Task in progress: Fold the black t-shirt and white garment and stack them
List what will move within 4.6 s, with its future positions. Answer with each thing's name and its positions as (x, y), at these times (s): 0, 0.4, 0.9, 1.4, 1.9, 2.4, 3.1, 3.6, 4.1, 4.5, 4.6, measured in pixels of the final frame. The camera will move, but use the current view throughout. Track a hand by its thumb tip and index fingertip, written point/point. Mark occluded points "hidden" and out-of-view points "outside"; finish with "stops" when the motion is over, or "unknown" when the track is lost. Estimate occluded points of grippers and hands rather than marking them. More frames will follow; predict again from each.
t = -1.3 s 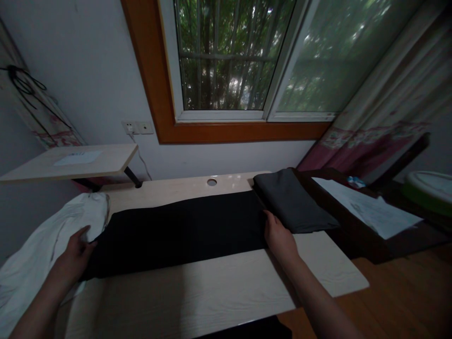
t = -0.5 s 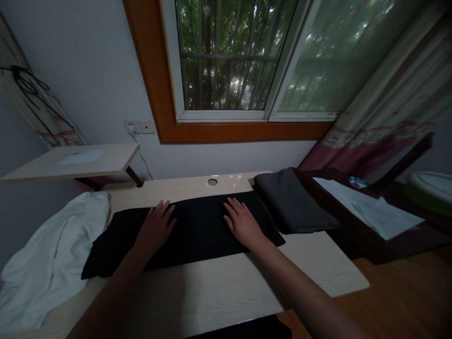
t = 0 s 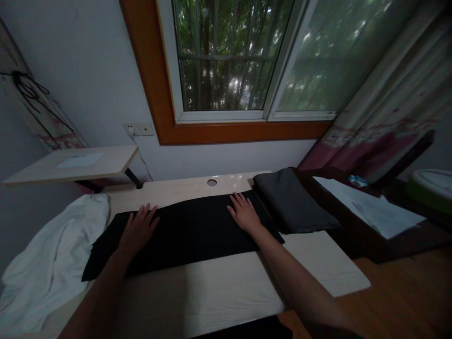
left hand: (155, 221)/(156, 209) (138, 221)/(139, 209) (136, 221)/(138, 210) (136, 221)/(139, 213) (149, 227)/(150, 215) (141, 224)/(141, 211) (140, 222)/(139, 209) (139, 222)/(139, 209) (140, 223)/(138, 210) (140, 219)/(140, 207) (140, 218)/(141, 206)
right hand: (229, 207)/(231, 197) (239, 205)/(242, 195) (239, 205)/(242, 196) (239, 205)/(242, 196) (241, 205)/(242, 196) (242, 204)/(244, 195) (234, 207)/(233, 195) (225, 208)/(225, 198) (237, 204)/(238, 194) stops

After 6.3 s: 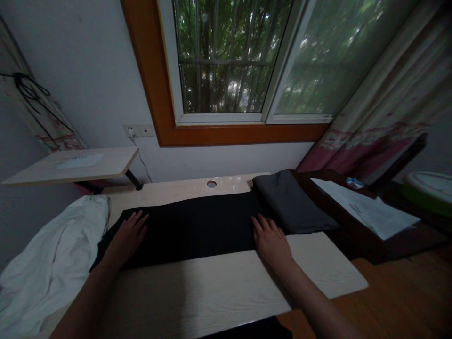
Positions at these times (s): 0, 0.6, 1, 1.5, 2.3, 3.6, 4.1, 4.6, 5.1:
black t-shirt: (191, 229) (190, 231) (188, 230) (167, 233) (176, 229) (187, 225) (184, 220) (179, 224) (169, 225)
left hand: (144, 228)/(147, 217) (142, 229)/(146, 217) (143, 230)/(147, 217) (142, 230)/(147, 217) (149, 229)/(152, 217) (158, 229)/(163, 222) (159, 222)/(156, 207) (153, 221)/(143, 205) (140, 218)/(127, 204)
right hand: (256, 230)/(251, 218) (260, 234)/(259, 216) (256, 217)/(248, 210) (177, 257)/(170, 244) (231, 214)/(228, 201) (206, 212)/(205, 212) (161, 257)/(164, 251) (182, 240)/(179, 237) (203, 232)/(197, 222)

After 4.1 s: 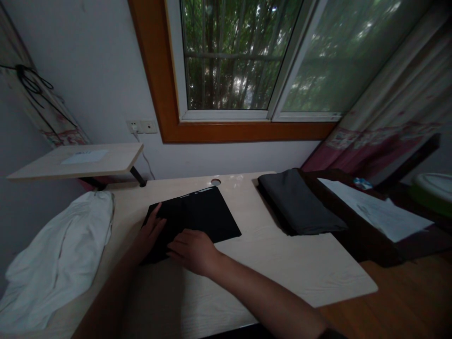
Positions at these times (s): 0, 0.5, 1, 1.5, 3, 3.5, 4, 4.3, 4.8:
black t-shirt: (189, 218) (184, 222) (174, 223) (171, 225) (168, 227) (169, 227) (174, 225) (186, 224) (186, 225)
left hand: (164, 220)/(160, 205) (158, 218)/(148, 202) (145, 216)/(132, 201) (136, 222)/(138, 209) unknown
right hand: (167, 255)/(170, 249) (188, 239)/(185, 235) (208, 231)/(203, 220) (210, 230)/(204, 221) (211, 225)/(208, 213) (211, 226)/(207, 212) (215, 218)/(214, 203) (224, 213)/(224, 200) (227, 210)/(226, 199)

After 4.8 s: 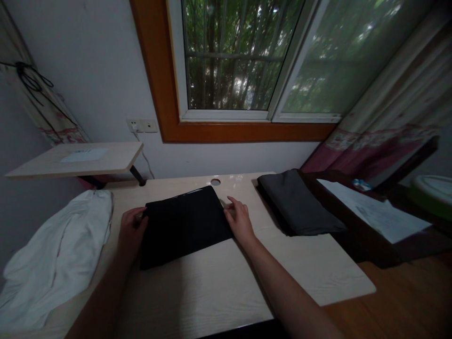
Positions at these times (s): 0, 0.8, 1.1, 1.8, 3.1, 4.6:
left hand: (146, 217)/(145, 209) (151, 222)/(155, 210) (158, 226)/(159, 213) (160, 226)/(156, 211) (160, 224)/(155, 211) (169, 237)/(177, 229)
right hand: (226, 210)/(226, 199) (211, 231)/(204, 225) (206, 227)/(200, 220) (192, 208)/(192, 195) (226, 221)/(223, 208) (175, 266)/(166, 250)

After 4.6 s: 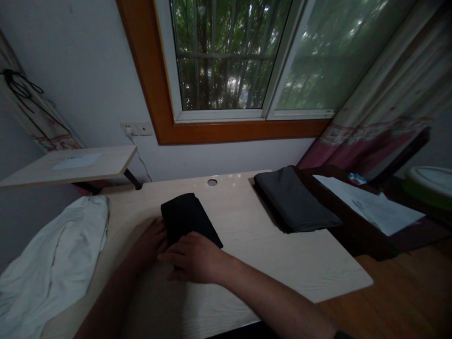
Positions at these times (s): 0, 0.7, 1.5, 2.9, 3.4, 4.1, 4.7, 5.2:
black t-shirt: (189, 224) (189, 228) (186, 222) (200, 235) (191, 250) (187, 242) (188, 236) (193, 234)
left hand: (167, 240)/(175, 232) (162, 233)/(168, 217) (159, 234)/(172, 222) (163, 235)/(170, 224) (163, 237)/(174, 229) (160, 234)/(172, 224) (162, 235)/(175, 224) (159, 241)/(177, 231)
right hand: (171, 270)/(162, 254) (208, 255)/(200, 235) (214, 239)/(205, 233) (228, 222)/(218, 215) (222, 231)/(212, 225) (227, 224)/(217, 220) (223, 230)/(215, 230) (232, 223)/(221, 224)

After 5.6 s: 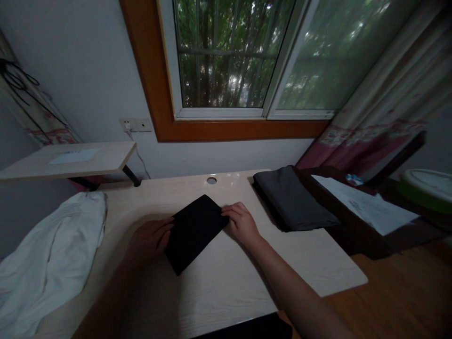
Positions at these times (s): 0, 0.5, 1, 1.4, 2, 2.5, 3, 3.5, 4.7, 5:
black t-shirt: (194, 232) (191, 232) (191, 232) (191, 232) (191, 232) (191, 232) (191, 232) (190, 232) (193, 244) (197, 233)
left hand: (168, 233)/(175, 227) (187, 231)/(188, 215) (177, 244)/(178, 224) (176, 244)/(177, 224) (177, 244)/(177, 224) (165, 236)/(167, 223) (149, 230)/(153, 223) (151, 231)/(155, 224) (166, 234)/(166, 225) (171, 240)/(176, 231)
right hand: (230, 217)/(219, 217) (190, 220)/(187, 205) (208, 208)/(207, 196) (203, 206)/(203, 191) (197, 220)/(197, 205) (213, 222)/(208, 212) (203, 254)/(197, 244) (200, 247)/(199, 245) (203, 268)/(197, 255) (216, 241)/(204, 232)

